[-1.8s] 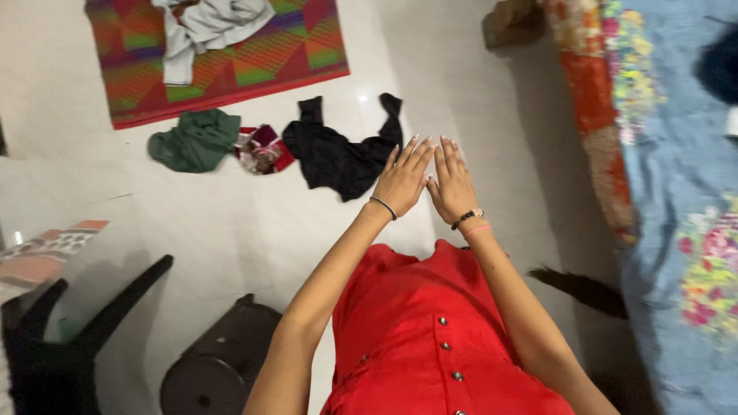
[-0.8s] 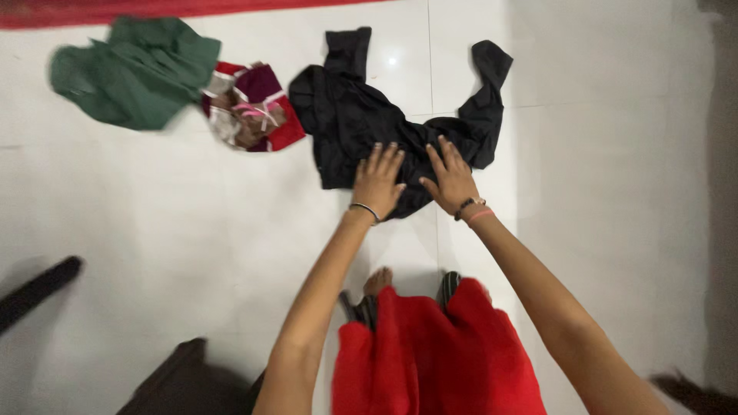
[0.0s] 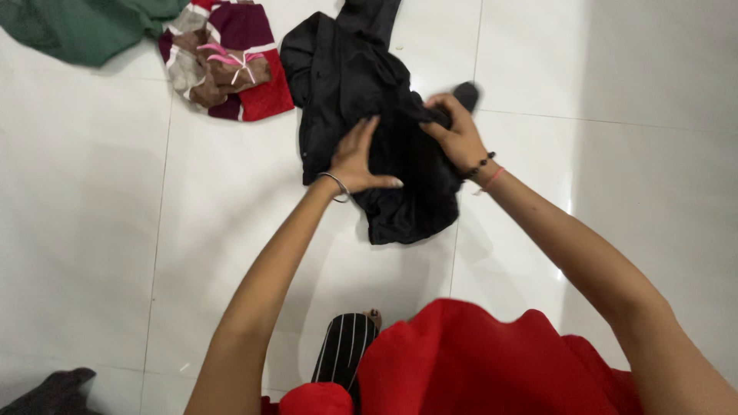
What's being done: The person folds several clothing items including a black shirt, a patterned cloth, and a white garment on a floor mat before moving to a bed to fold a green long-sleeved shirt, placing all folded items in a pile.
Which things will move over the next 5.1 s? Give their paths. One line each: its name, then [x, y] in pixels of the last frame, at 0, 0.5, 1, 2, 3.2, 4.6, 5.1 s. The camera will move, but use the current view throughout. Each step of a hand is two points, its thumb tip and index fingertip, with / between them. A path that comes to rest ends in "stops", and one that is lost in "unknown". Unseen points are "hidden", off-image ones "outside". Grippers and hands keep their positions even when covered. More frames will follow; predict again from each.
black shirt: [381, 127] [341, 118] [336, 127] [408, 163] [409, 179] [466, 171] [683, 197]
left hand: [399, 186]/[374, 112] [312, 133]/[303, 110] [336, 182]/[287, 156] [396, 152]/[402, 133] [387, 156]/[336, 147] [449, 161]/[437, 159] [685, 191]/[620, 154]
right hand: [426, 126]/[428, 108] [374, 119]/[376, 100] [349, 138]/[323, 71] [454, 179]/[451, 152] [430, 188]/[436, 137] [483, 180]/[496, 150] [684, 221]/[731, 192]

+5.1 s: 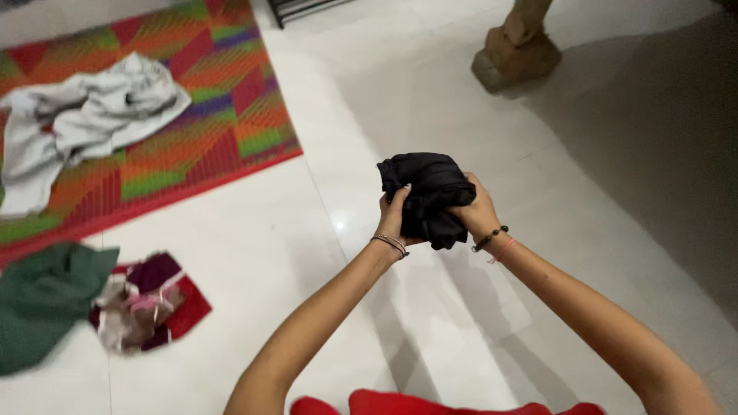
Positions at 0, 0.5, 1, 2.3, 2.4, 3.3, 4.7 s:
black shirt: [427, 196] outside hidden hidden hidden hidden hidden
left hand: [409, 190]/[397, 194] [560, 3]/[503, 52] unknown
right hand: [440, 207]/[449, 185] [598, 73]/[618, 37] unknown

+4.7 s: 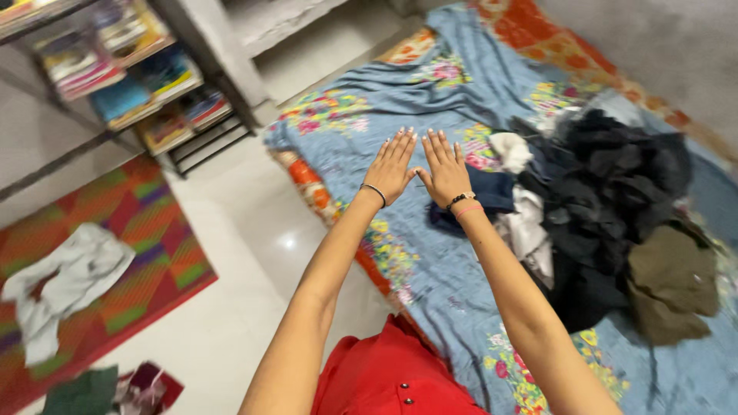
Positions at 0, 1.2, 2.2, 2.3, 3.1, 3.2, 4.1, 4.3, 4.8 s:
red, purple and brown patterned cloth: [148, 390] [148, 390] [148, 390] [148, 390] [158, 409] [158, 410] [174, 409] [176, 408] [145, 408]
left hand: [417, 170]/[413, 136] [11, 386]/outside outside outside outside outside outside outside outside
right hand: [418, 170]/[425, 138] [8, 388]/outside outside outside outside outside outside [140, 410]/outside [98, 410]/outside

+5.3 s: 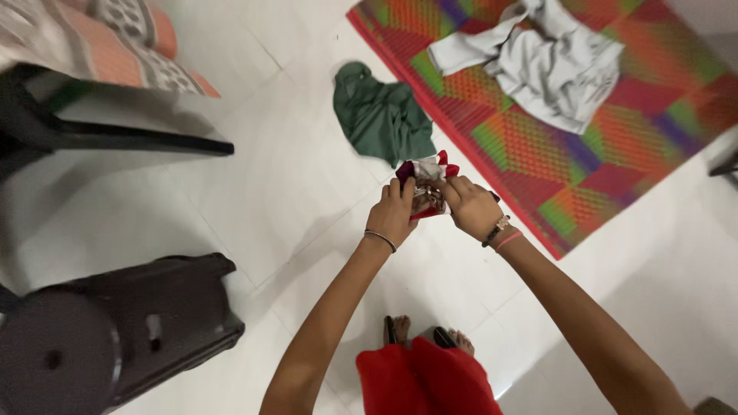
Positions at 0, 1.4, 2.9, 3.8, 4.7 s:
red, purple and brown patterned cloth: [428, 184] outside hidden hidden hidden
left hand: [415, 220]/[411, 178] outside unknown
right hand: [454, 201]/[440, 183] outside unknown

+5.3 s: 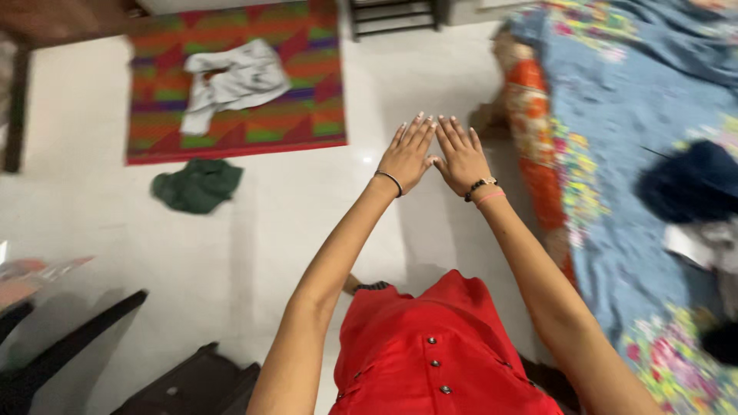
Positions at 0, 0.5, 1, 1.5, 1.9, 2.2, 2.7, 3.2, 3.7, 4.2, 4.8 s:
white jeans: [236, 81] [236, 81] [236, 81] [236, 81] [236, 81] [236, 81] [235, 68] [249, 84] [252, 89] [254, 94] [258, 109]
left hand: [436, 159]/[432, 123] [293, 167]/[278, 140] [257, 130]/[241, 104] [230, 89]/[217, 67] [216, 80]/[205, 61] [213, 84]/[202, 66] [225, 99]/[206, 79] [223, 96]/[217, 90] [254, 92]/[256, 85] [252, 98]/[244, 94] [247, 117]/[237, 130]
right hand: [433, 160]/[437, 123] [290, 169]/[284, 139] [263, 132]/[251, 105] [236, 90]/[225, 68] [219, 79]/[211, 60] [224, 84]/[216, 66] [254, 81]/[250, 61] [272, 92]/[268, 87] [278, 77]/[285, 78] [257, 93]/[261, 87] [266, 98]/[284, 79]

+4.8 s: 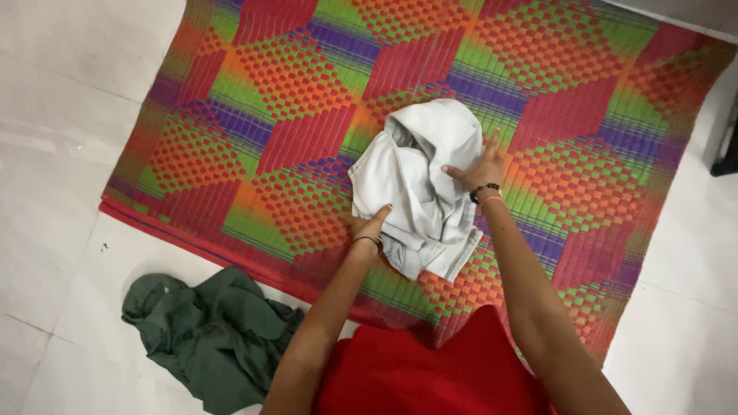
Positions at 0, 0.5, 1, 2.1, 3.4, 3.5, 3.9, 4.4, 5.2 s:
white jeans: [417, 184] [435, 218] outside outside outside outside outside outside hidden
left hand: [392, 207]/[357, 209] [405, 242]/[375, 218] outside/[435, 399] outside outside outside outside outside outside
right hand: [446, 170]/[504, 132] [482, 206]/[495, 182] outside outside outside outside outside outside outside

